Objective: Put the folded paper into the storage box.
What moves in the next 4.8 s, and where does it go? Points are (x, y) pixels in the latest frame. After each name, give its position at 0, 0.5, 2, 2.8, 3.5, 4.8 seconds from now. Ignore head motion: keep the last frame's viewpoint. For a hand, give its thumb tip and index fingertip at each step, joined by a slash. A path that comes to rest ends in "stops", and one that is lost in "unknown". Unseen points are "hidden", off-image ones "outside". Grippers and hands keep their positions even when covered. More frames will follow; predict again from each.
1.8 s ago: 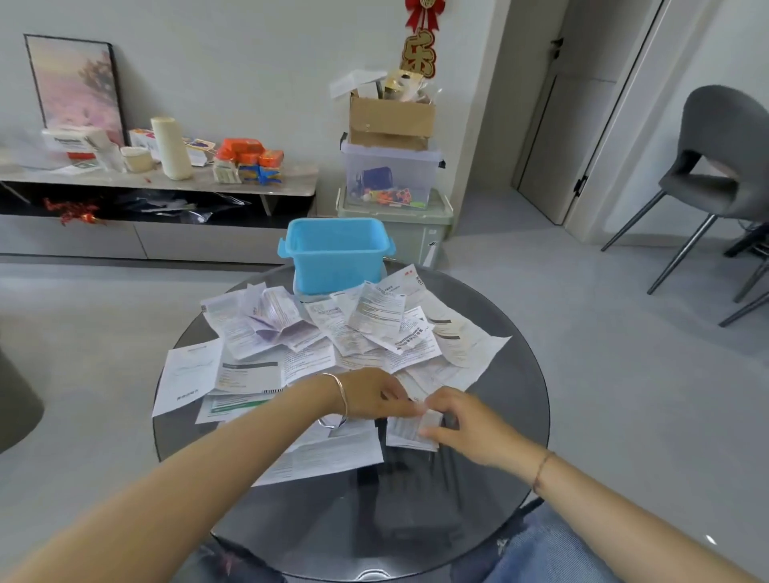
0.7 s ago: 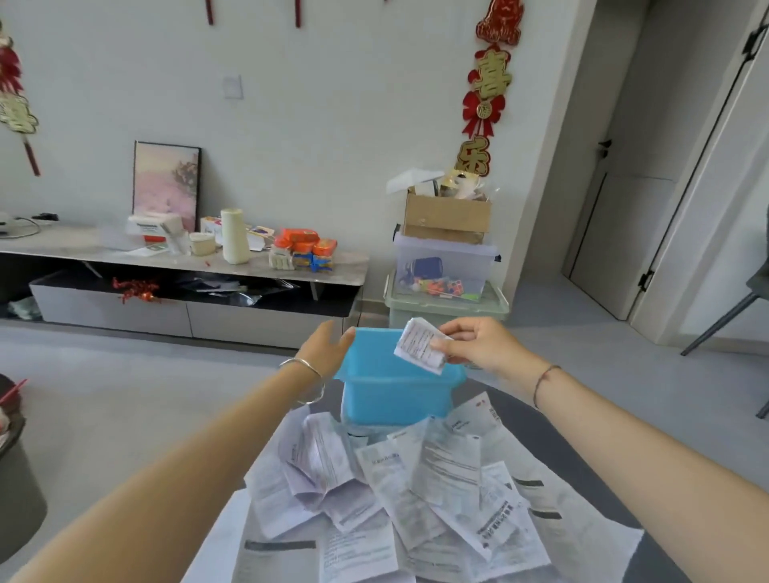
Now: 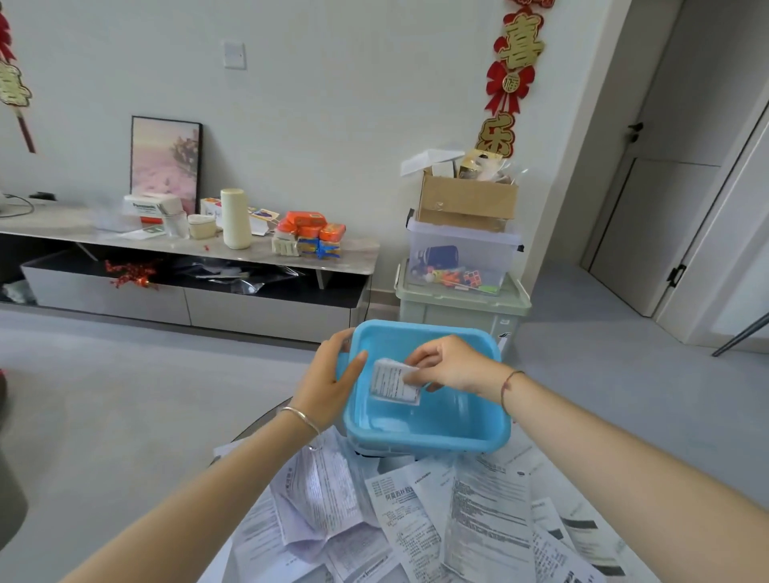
small folded printed leaflet: (395, 382) (386, 418) hidden hidden hidden hidden
paper slip with blank white back: (488, 521) (488, 521) (504, 541) outside outside outside
left hand: (363, 352)/(361, 333) (364, 353)/(364, 334) (484, 556)/(469, 492) outside outside outside
right hand: (407, 380)/(406, 369) (393, 412)/(396, 403) outside/(507, 535) outside outside outside

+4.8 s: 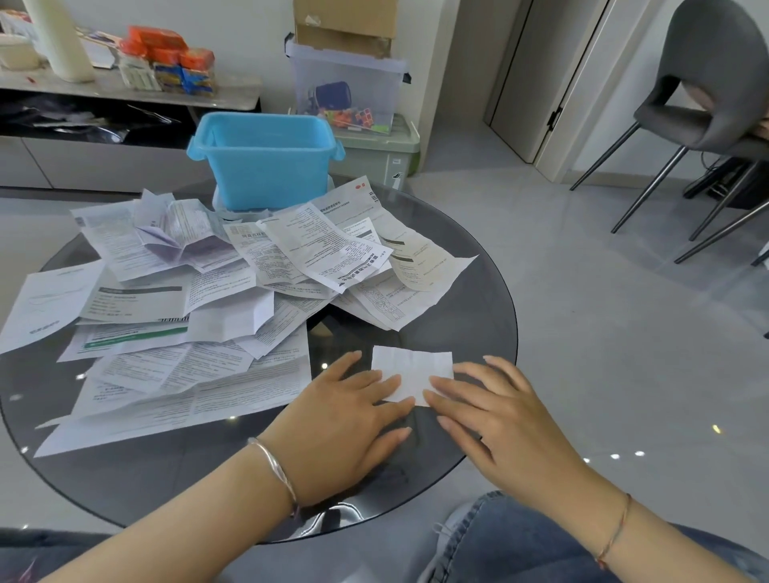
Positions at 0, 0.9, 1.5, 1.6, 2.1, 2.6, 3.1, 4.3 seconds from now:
paper slip with blank white back: (412, 374) (409, 371) (390, 315) (390, 314) (410, 303) (405, 308) (397, 329) (280, 207)
left hand: (398, 425)/(396, 408) (390, 404)/(397, 368) (369, 324)/(380, 319) (369, 322)/(381, 322) (369, 329)/(386, 265) (383, 319)/(370, 261) (383, 315)/(385, 321) (280, 217)/(293, 224)
right hand: (443, 410)/(426, 396) (447, 393)/(446, 403) (408, 354)/(410, 295) (402, 363)/(412, 281) (439, 327)/(434, 321) (424, 320)/(434, 324) (409, 336)/(412, 315) (311, 220)/(308, 232)

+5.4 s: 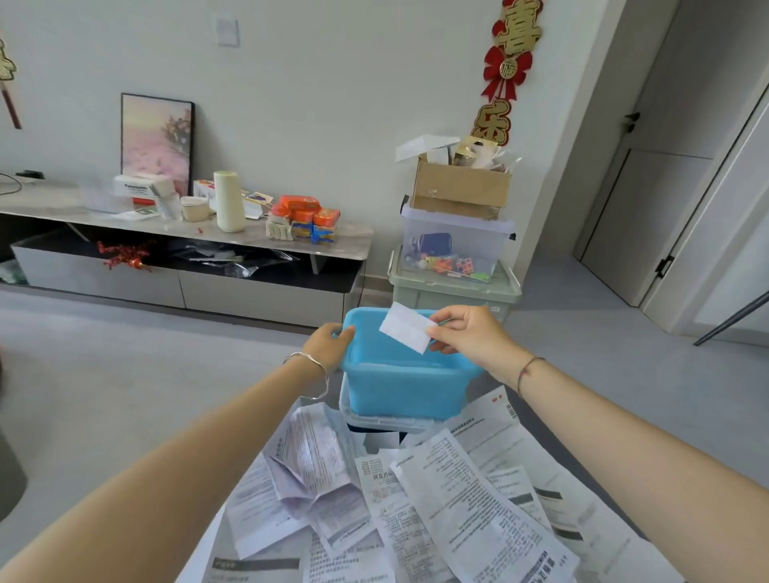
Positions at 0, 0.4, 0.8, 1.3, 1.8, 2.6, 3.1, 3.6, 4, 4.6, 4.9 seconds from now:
blue plastic storage box: (406, 367) (414, 370) (410, 369) (413, 368) (404, 372) (421, 411) stops
paper slip with blank white back: (407, 327) (390, 351) (375, 390) (375, 388) (371, 378) hidden hidden hidden hidden hidden hidden
long leaflet with bold black title: (483, 514) (483, 514) (483, 514) (483, 514) (483, 514) (475, 542) (502, 512) (463, 516) (506, 506) (471, 500) (463, 507)
left hand: (353, 327)/(344, 331) (344, 335)/(346, 321) (343, 340)/(343, 325) (344, 338)/(345, 324) (355, 338)/(343, 322) (462, 578)/(436, 475) (459, 511)/(465, 489) (447, 481)/(459, 464) (413, 499)/(456, 469) (467, 523)/(454, 452) (435, 486)/(443, 450)
right hand: (429, 330)/(428, 327) (411, 343)/(410, 343) (390, 384)/(392, 381) (375, 385)/(375, 375) (394, 362)/(386, 355) (490, 561)/(509, 497) (532, 497)/(513, 484) (519, 508)/(514, 439) (531, 543)/(523, 508) (507, 541)/(511, 560) (501, 537)/(500, 555)

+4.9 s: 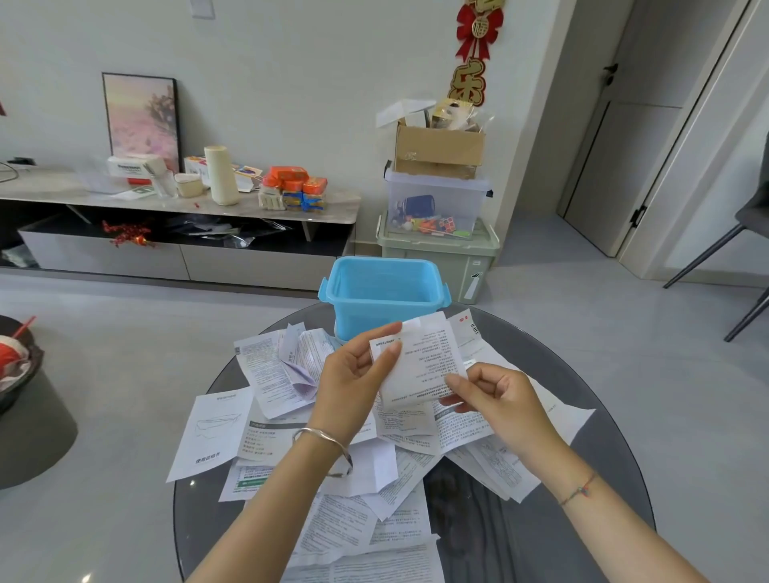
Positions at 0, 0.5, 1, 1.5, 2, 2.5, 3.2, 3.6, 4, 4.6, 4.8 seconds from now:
long leaflet with bold black title: (418, 359) (421, 361) (426, 383) (440, 392) (433, 385) (429, 381) (433, 383) (429, 449) (415, 414) (431, 406) (439, 424)
left hand: (398, 346)/(403, 325) (399, 349)/(395, 317) (405, 355)/(407, 336) (418, 366)/(422, 344) (412, 363)/(411, 342) (402, 358)/(399, 340) (420, 387)/(418, 367) (429, 389)/(427, 394) (404, 360)/(404, 370) (404, 365)/(407, 371) (409, 379)/(411, 384)
right hand: (445, 379)/(446, 392) (448, 369)/(458, 363) (437, 386)/(435, 375) (458, 363)/(447, 369) (457, 362)/(440, 377) (445, 369)/(435, 379) (459, 365)/(447, 373) (432, 400)/(428, 409) (459, 380)/(459, 393) (451, 384)/(447, 381) (450, 384)/(443, 366)

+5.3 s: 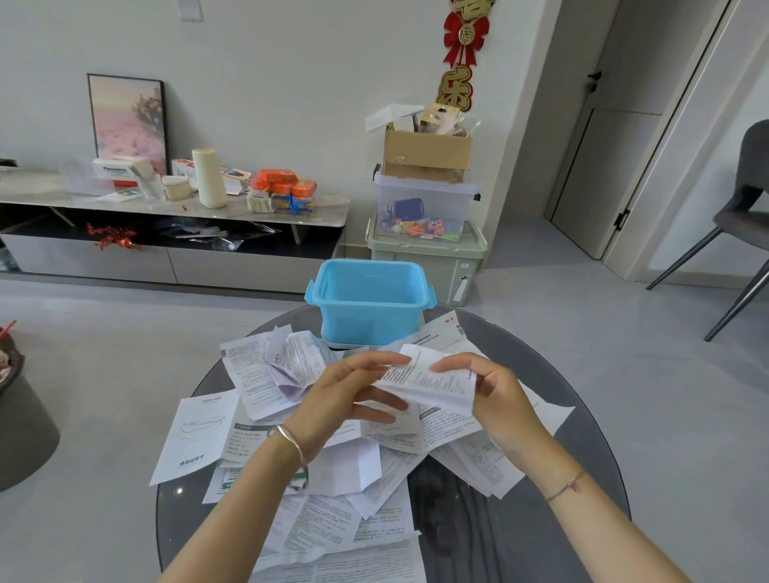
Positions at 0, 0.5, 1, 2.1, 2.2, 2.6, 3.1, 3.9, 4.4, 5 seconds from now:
long leaflet with bold black title: (429, 379) (432, 353) (432, 362) (430, 361) (426, 360) (414, 360) (408, 362) (395, 372) (418, 355) (410, 370)
left hand: (382, 371)/(410, 361) (407, 379)/(402, 372) (409, 370)/(400, 350) (415, 383)/(408, 385) (412, 379)/(407, 384) (398, 375)/(396, 379) (408, 376)/(403, 369) (392, 383)/(413, 363) (408, 379)/(399, 378) (408, 374)/(408, 359)
right hand: (437, 393)/(430, 374) (443, 371)/(435, 352) (441, 363)/(443, 365) (423, 371)/(420, 400) (434, 364)/(438, 393) (445, 353)/(448, 390) (429, 364)/(431, 397) (437, 372)/(432, 356) (430, 379)/(431, 375) (421, 377)/(422, 391)

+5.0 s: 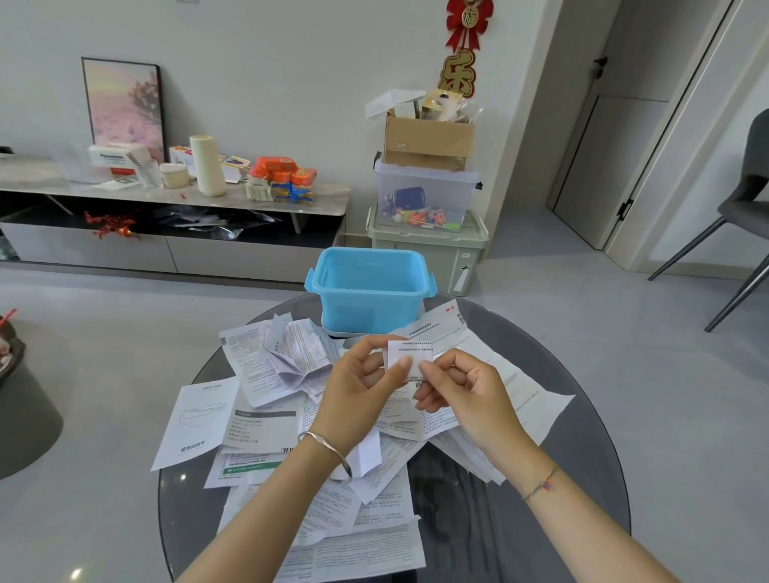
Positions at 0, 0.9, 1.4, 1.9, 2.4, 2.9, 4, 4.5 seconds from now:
long leaflet with bold black title: (410, 358) (407, 356) (409, 356) (411, 350) (392, 333) (382, 262) (340, 290) hidden
left hand: (407, 361)/(408, 347) (410, 359)/(412, 367) (423, 363)/(430, 370) (409, 359)/(416, 379) (383, 322)/(392, 343) (325, 268)/(305, 268) (323, 269)/(309, 260) (355, 282)/(321, 253)
right hand: (421, 365)/(421, 378) (419, 360)/(423, 394) (428, 357)/(409, 383) (428, 352)/(427, 388) (406, 337)/(399, 326) (389, 264)/(391, 256) (346, 276)/(352, 274) (427, 293)/(432, 281)

